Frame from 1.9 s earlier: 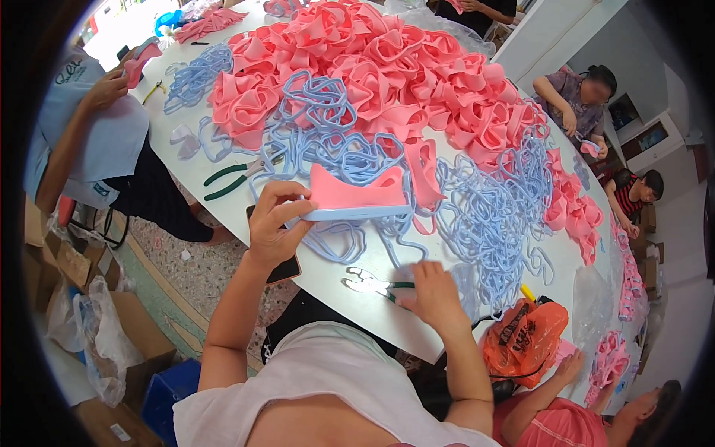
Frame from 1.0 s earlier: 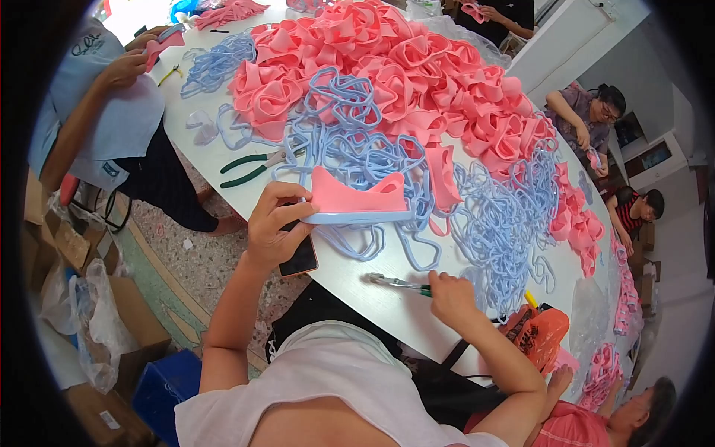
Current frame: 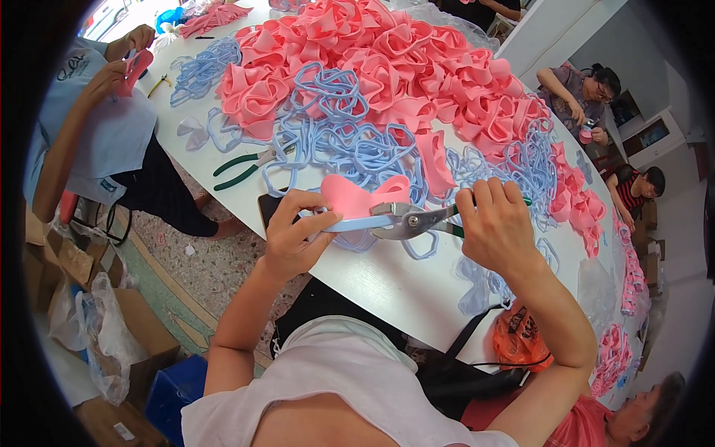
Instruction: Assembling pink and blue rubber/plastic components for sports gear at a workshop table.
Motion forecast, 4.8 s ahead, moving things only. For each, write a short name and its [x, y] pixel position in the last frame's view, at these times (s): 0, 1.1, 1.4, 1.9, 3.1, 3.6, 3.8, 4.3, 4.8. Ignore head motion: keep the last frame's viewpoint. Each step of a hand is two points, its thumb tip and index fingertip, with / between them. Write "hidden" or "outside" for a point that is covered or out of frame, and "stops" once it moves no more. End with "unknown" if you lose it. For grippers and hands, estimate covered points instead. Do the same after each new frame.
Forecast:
assembled pink and blue diving mask: [362, 207] [397, 205] [412, 207] [477, 166] [575, 251] [575, 251] hidden hidden hidden
green-handled slip-joint pliers: [430, 221] [457, 217] [469, 219] [460, 258] [437, 273] stops
pink rubber mask skirt: [433, 162] [433, 162] [433, 162] [433, 162] [429, 160] [477, 164] [461, 177] [435, 216] [428, 233]
thin blue inner mask frame: hidden hidden hidden hidden hidden [380, 105] [403, 130] [427, 197] [437, 229]
left hand: [336, 229]/[335, 215] [344, 227]/[343, 215] [349, 231]/[349, 219] [372, 165]/[363, 152] [402, 135]/[404, 123] [370, 85]/[372, 77] [370, 111]/[370, 104] [395, 187]/[394, 169] [425, 207]/[444, 194]
right hand: [469, 212]/[471, 204] [492, 201]/[490, 189] [494, 204]/[494, 195] [465, 284]/[473, 276] [442, 197]/[448, 180] [484, 174]/[489, 165] [489, 184]/[489, 173] [449, 217]/[458, 199] [449, 242]/[455, 229]

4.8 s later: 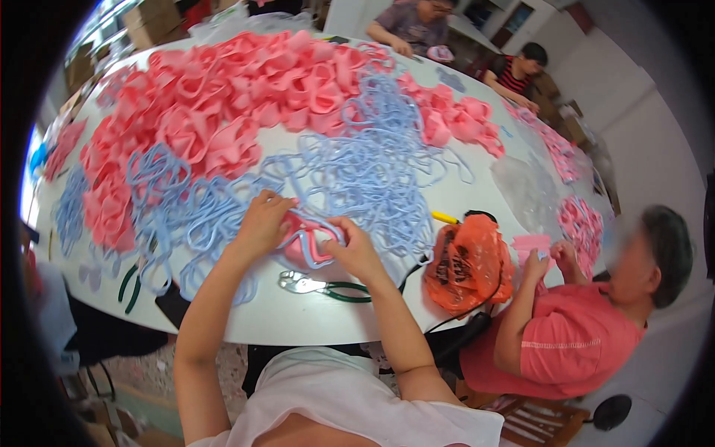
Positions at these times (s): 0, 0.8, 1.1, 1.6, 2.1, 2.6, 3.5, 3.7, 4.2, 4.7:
pink rubber mask skirt: [308, 240] [315, 239] [312, 243] [300, 256] [302, 254] [297, 249] [300, 250] [285, 250] [286, 276] [286, 297]
thin blue inner mask frame: [308, 236] [310, 233] [306, 237] [294, 252] [291, 249] [287, 244] [291, 246] [275, 246] [278, 271] [281, 290]
left hand: [286, 222]/[296, 200] [274, 225]/[273, 216] [271, 234]/[265, 216] [261, 250]/[259, 228] [244, 243]/[248, 231] [241, 240]/[242, 226] [250, 240]/[251, 227] [236, 242]/[236, 228] [246, 261]/[247, 247] [284, 326]/[247, 269]
right hand: [324, 243]/[327, 224] [355, 228]/[345, 210] [352, 229]/[342, 210] [345, 246]/[321, 219] [360, 248]/[331, 214] [313, 301]/[294, 238] [316, 284]/[295, 230] [331, 271]/[304, 235] [302, 252]/[290, 237] [302, 277]/[289, 260]

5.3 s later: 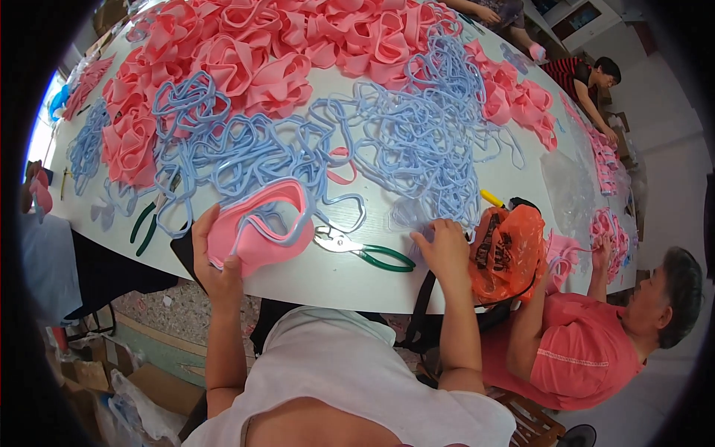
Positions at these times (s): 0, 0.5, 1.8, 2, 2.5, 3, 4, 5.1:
pink rubber mask skirt: [260, 229] [283, 243] [301, 245] [297, 246] [308, 258] [329, 279] [290, 226] [307, 214]
thin blue inner mask frame: [263, 219] [281, 235] [298, 243] [294, 243] [305, 258] [328, 271] [293, 225] [309, 210]
clear mask lens: [430, 230] [419, 230] [291, 257] [288, 252] [300, 259] [296, 246] [288, 222] [306, 207]
left hand: [231, 252]/[213, 209] [279, 267]/[233, 216] [326, 283]/[271, 254] [324, 282]/[271, 257] [329, 285]/[286, 267] [321, 295]/[304, 283] [293, 234]/[284, 227] [303, 217]/[305, 219]
right hand: [419, 234]/[434, 226] [427, 227]/[429, 219] [327, 256]/[305, 225] [327, 255]/[303, 226] [327, 249]/[310, 215] [340, 273]/[335, 250] [306, 226]/[320, 211] [324, 206]/[332, 191]

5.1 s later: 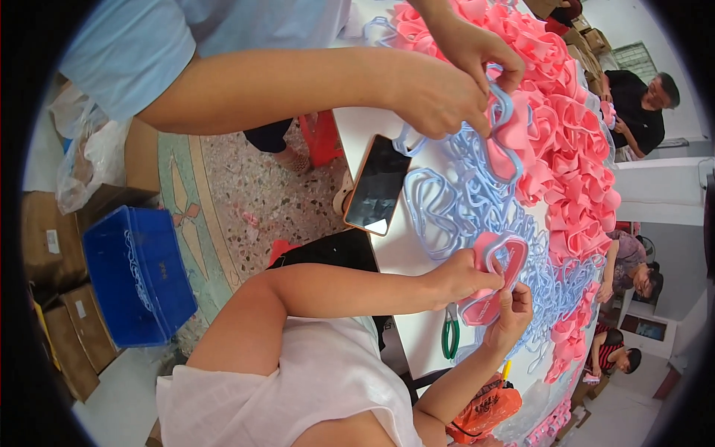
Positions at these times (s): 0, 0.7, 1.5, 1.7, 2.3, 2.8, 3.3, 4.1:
pink rubber mask skirt: [493, 277] [481, 285] [492, 261] [492, 259] [483, 270] [484, 270] [463, 237] [452, 223]
thin blue inner mask frame: [497, 277] [486, 286] [495, 258] [496, 257] [487, 266] [489, 264] [467, 231] [455, 218]
clear mask lens: [498, 274] [489, 281] [499, 254] [498, 253] [490, 263] [493, 265] [470, 231] [459, 217]
left hand: [499, 280]/[496, 282] [477, 264]/[482, 253] [477, 243]/[491, 207] [479, 245]/[488, 207] [451, 279]/[496, 261] [448, 268]/[489, 247] [446, 245]/[453, 202] [434, 236]/[438, 189]
right hand: [505, 287]/[509, 283] [496, 299]/[501, 302] [505, 293]/[511, 284] [505, 284]/[511, 280] [506, 298]/[516, 281] [493, 313]/[504, 308] [537, 308]/[545, 305] [567, 313]/[568, 313]

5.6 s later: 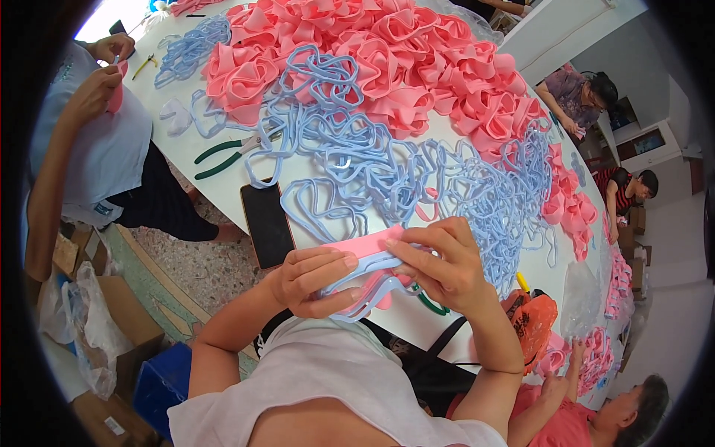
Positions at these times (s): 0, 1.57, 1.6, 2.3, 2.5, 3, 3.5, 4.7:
pink rubber mask skirt: [366, 263] [355, 207] [354, 207] [355, 227] [360, 228] [369, 218] [376, 235] [363, 228]
blue outer mask frame: [363, 284] [361, 223] [360, 223] [354, 230] [357, 221] [371, 201] [364, 230] [356, 231]
left hand: [352, 287]/[354, 292] [336, 232]/[340, 212] [335, 232]/[339, 212] [343, 228]/[342, 208] [360, 210]/[359, 194] [350, 201]/[344, 189] [366, 220]/[369, 208] [341, 209]/[339, 197]
right hand: [395, 273]/[387, 244] [417, 297]/[431, 272] [416, 297]/[431, 272] [391, 219]/[387, 200] [377, 207]/[370, 188] [389, 196]/[399, 182] [381, 230]/[379, 206] [381, 221]/[382, 189]

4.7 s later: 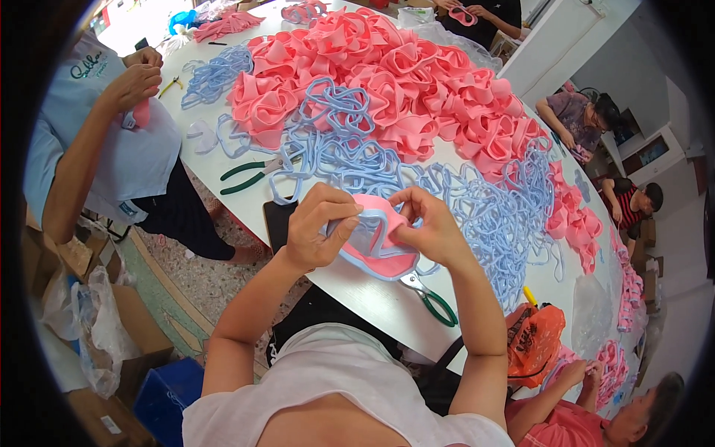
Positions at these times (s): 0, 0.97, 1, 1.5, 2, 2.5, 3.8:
pink rubber mask skirt: [375, 236] [373, 205] [373, 205] [366, 205] [367, 169] [378, 176] [390, 189]
blue outer mask frame: [370, 238] [362, 217] [362, 217] [359, 221] [372, 204] [386, 196] [394, 196]
left hand: [357, 216]/[356, 205] [365, 219]/[370, 199] [365, 218]/[370, 200] [352, 223]/[353, 206] [371, 200]/[378, 185] [380, 203]/[382, 191] [378, 207]/[375, 193]
right hand: [391, 231]/[392, 204] [377, 218]/[381, 207] [377, 218]/[380, 207] [386, 230]/[386, 207] [386, 196]/[390, 183] [403, 204]/[399, 188] [407, 201]/[413, 190]

